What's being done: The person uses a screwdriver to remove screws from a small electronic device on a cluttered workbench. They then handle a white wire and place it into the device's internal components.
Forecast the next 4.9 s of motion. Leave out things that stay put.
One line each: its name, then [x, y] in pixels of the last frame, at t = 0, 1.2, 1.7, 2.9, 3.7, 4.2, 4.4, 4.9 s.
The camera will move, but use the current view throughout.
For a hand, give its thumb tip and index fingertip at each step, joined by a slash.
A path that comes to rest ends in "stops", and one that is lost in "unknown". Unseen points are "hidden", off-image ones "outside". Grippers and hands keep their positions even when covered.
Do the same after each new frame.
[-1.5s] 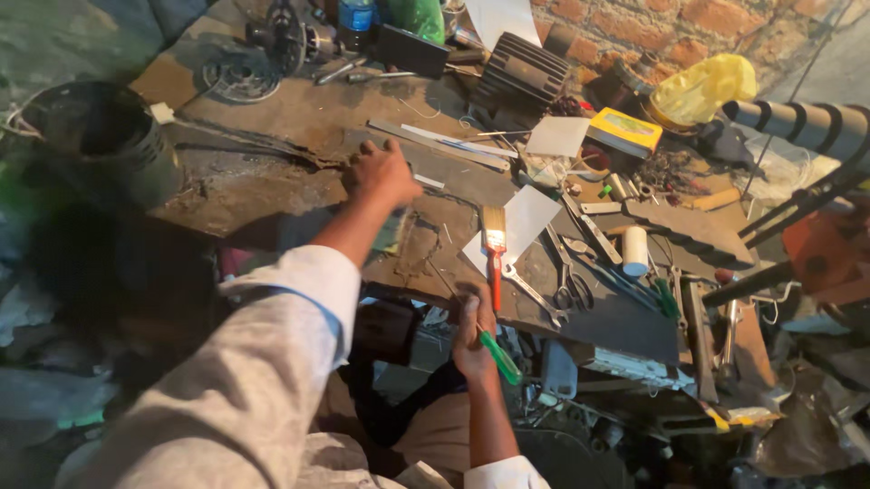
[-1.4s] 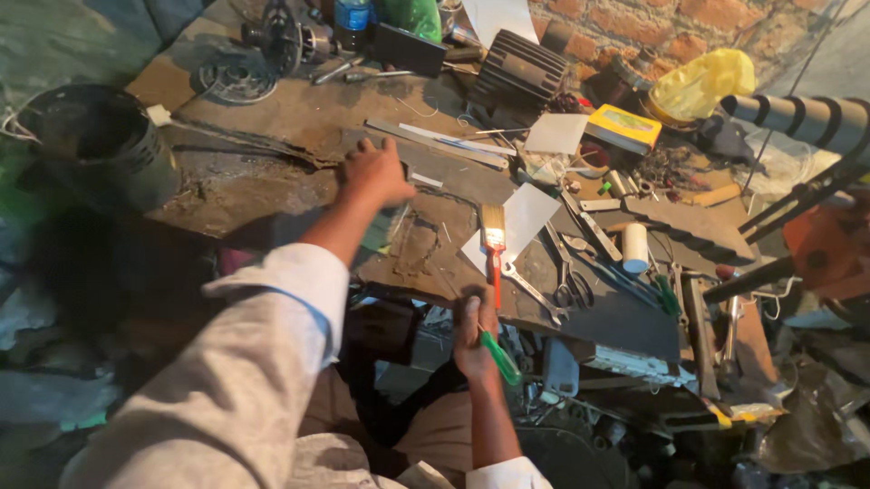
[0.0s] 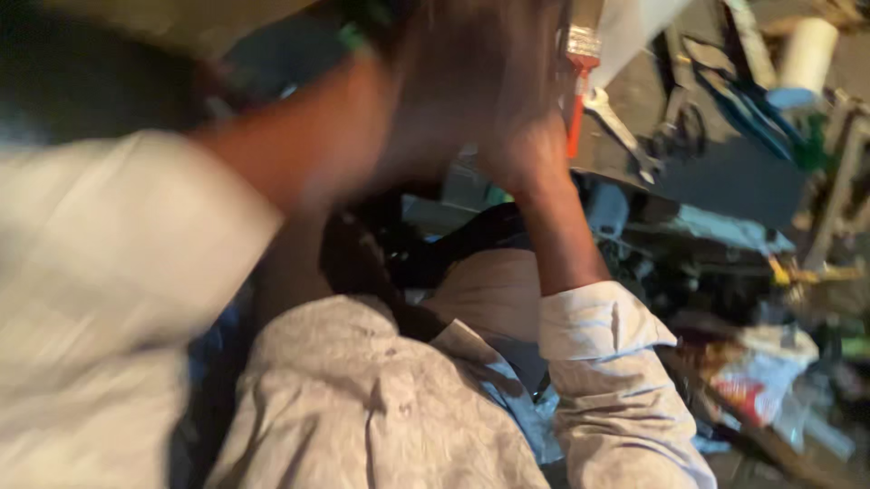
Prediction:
green-handled screwdriver: hidden [496, 109] [521, 79] [470, 121] [461, 114] [464, 128] [460, 134] [481, 132]
left hand: [622, 226]/[629, 128] outside outside outside outside outside outside outside
right hand: [510, 103]/[491, 69] [498, 106]/[482, 57] [505, 112]/[485, 63] [470, 122]/[463, 80] [464, 110]/[459, 78] [451, 97]/[450, 73] [455, 97]/[451, 72] [475, 127]/[463, 91]

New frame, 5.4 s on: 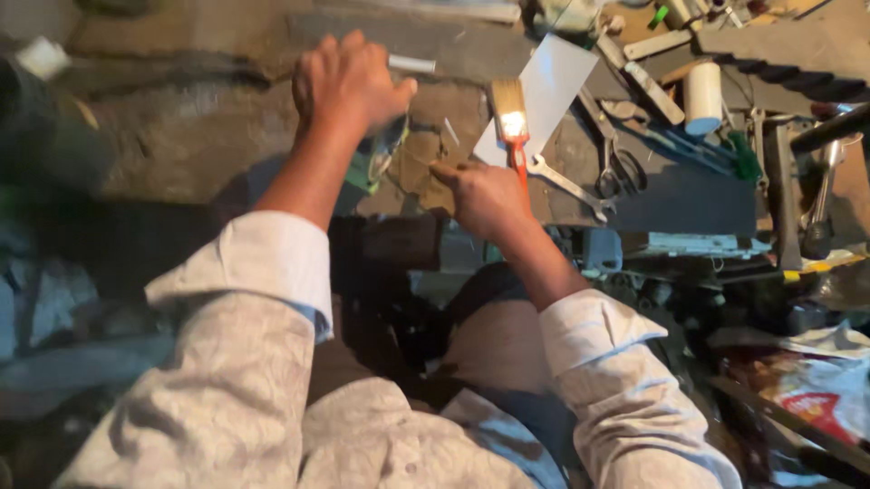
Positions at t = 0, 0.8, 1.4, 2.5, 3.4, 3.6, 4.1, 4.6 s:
green-handled screwdriver: [462, 185] [439, 198] [431, 205] [438, 211] [432, 246] [440, 197] [450, 209] [448, 211]
right hand: [450, 210]/[434, 172] [446, 201]/[431, 162] [428, 196]/[418, 166] [426, 188]/[419, 164] [426, 235]/[397, 193] [434, 226]/[414, 181] [448, 209]/[416, 173] [452, 204]/[418, 172]

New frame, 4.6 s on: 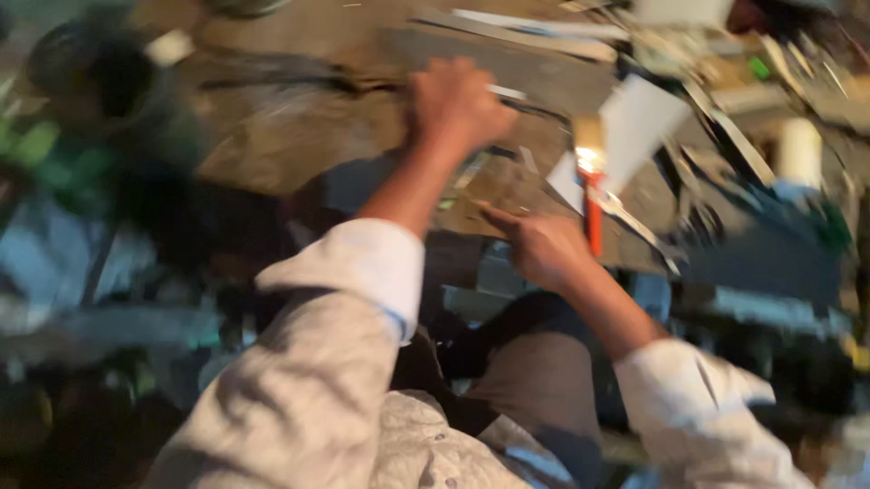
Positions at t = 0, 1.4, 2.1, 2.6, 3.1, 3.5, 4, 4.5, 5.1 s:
green-handled screwdriver: [517, 238] [547, 214] [554, 194] [548, 208] [530, 221] [549, 211] [539, 207] [556, 197] [545, 216]
small dark motor-like device with green base: [457, 158] [466, 140] [457, 140] [457, 147] [457, 143] [455, 148] [456, 150] [454, 144] [458, 151]
left hand: [499, 110]/[483, 92] [507, 96]/[493, 71] [508, 101]/[481, 80] [509, 102]/[481, 80] [507, 105]/[481, 81] [512, 102]/[482, 83] [506, 104]/[480, 87] [513, 100]/[485, 77] [513, 104]/[482, 80]
right hand: [522, 232]/[493, 195] [534, 222]/[506, 197] [536, 188]/[514, 165] [536, 199]/[514, 178] [525, 225]/[502, 187] [540, 199]/[513, 180] [525, 206]/[523, 191] [520, 217]/[519, 173] [516, 229]/[513, 195]

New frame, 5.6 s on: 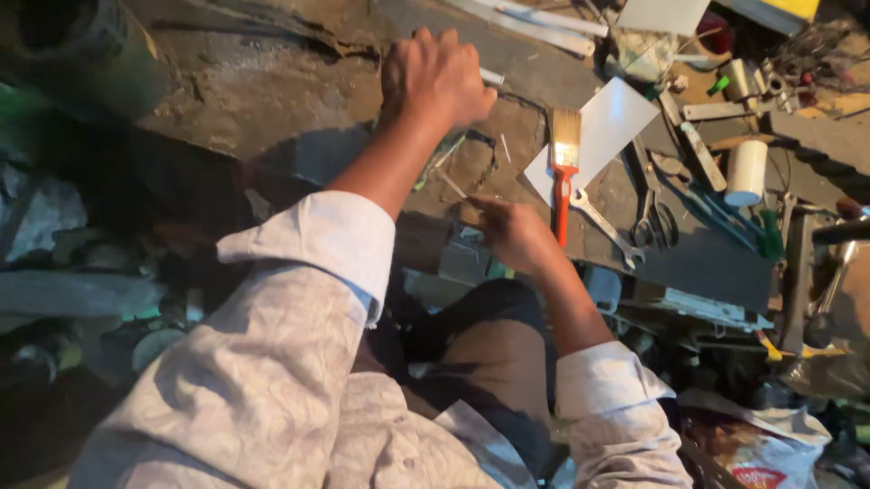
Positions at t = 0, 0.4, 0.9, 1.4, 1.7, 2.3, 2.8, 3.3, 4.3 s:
green-handled screwdriver: [489, 224] [499, 230] [509, 216] [521, 189] [513, 229] [519, 179] [513, 198] [489, 225] hidden
right hand: [492, 218]/[476, 189] [495, 218]/[475, 188] [493, 211]/[478, 178] [511, 199]/[494, 169] [500, 215]/[487, 196] [507, 199]/[494, 166] [501, 199]/[487, 173] [493, 209]/[479, 180] [448, 210]/[451, 191]

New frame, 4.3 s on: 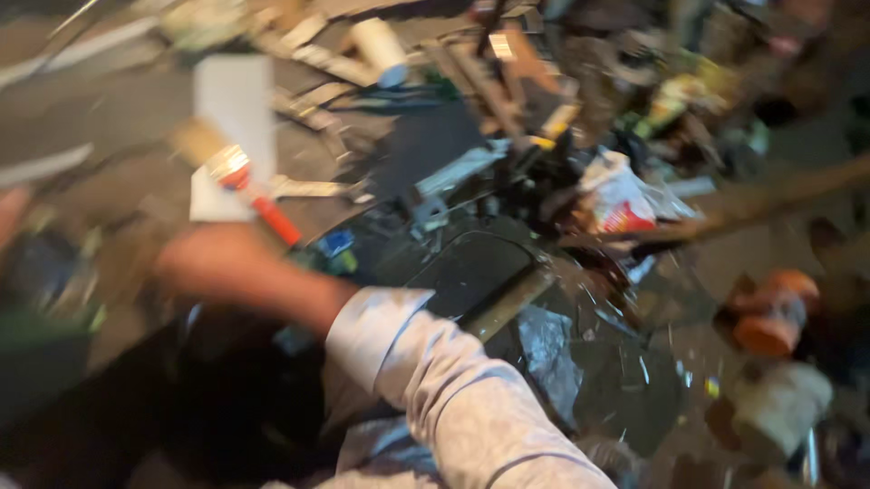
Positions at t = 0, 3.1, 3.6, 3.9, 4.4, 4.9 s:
green-handled screwdriver: hidden hidden [245, 237] [226, 233] [223, 197] [237, 212]
small dark motor-like device with green base: hidden [42, 274] [78, 246] stops
right hand: [164, 294]/[152, 275] [209, 222]/[204, 203] [205, 238]/[182, 229] [193, 245]/[133, 222] [187, 225]/[146, 207] [187, 233]/[153, 218]

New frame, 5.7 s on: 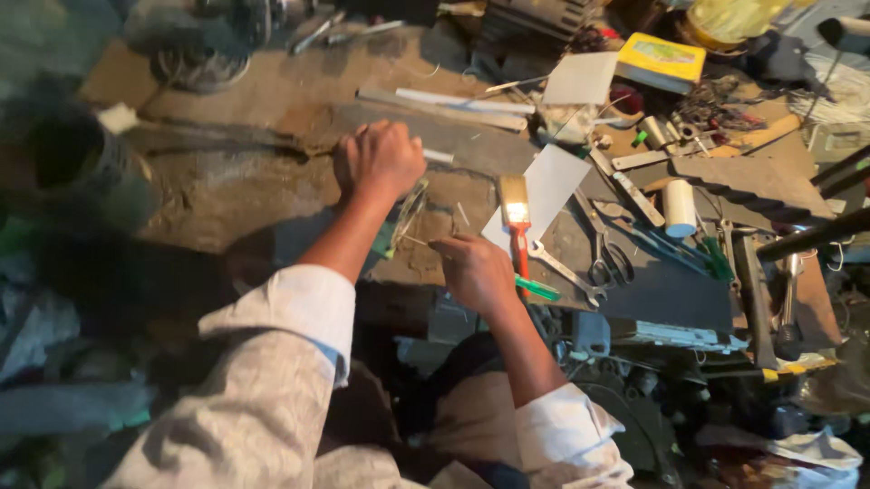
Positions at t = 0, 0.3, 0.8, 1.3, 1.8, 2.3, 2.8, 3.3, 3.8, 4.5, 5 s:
green-handled screwdriver: [483, 266] [497, 239] [495, 240] [498, 247] [494, 263] [486, 272] [482, 272] [485, 263] [492, 248] [487, 268] [496, 260]
right hand: [449, 258]/[437, 244] [467, 226]/[458, 215] [465, 230]/[456, 213] [461, 237]/[454, 228] [455, 243]/[447, 236] [451, 251]/[447, 244] [454, 255]/[447, 247] [450, 242]/[449, 239] [457, 228]/[454, 227] [450, 240]/[448, 238] [461, 257]/[455, 244]

